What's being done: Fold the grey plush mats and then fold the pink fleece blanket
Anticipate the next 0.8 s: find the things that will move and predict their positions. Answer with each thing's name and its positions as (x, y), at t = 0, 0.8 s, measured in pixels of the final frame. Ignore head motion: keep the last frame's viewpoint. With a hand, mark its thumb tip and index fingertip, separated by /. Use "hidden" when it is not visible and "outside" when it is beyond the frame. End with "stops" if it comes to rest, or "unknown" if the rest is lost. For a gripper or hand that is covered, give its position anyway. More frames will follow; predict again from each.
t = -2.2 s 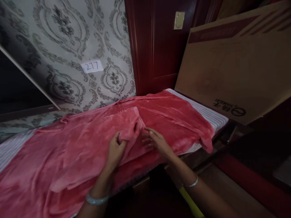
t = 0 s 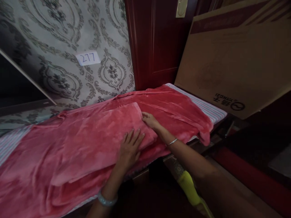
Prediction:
left hand: (136, 149)/(144, 134) (130, 133)/(132, 128)
right hand: (140, 117)/(135, 110) (148, 133)/(145, 127)

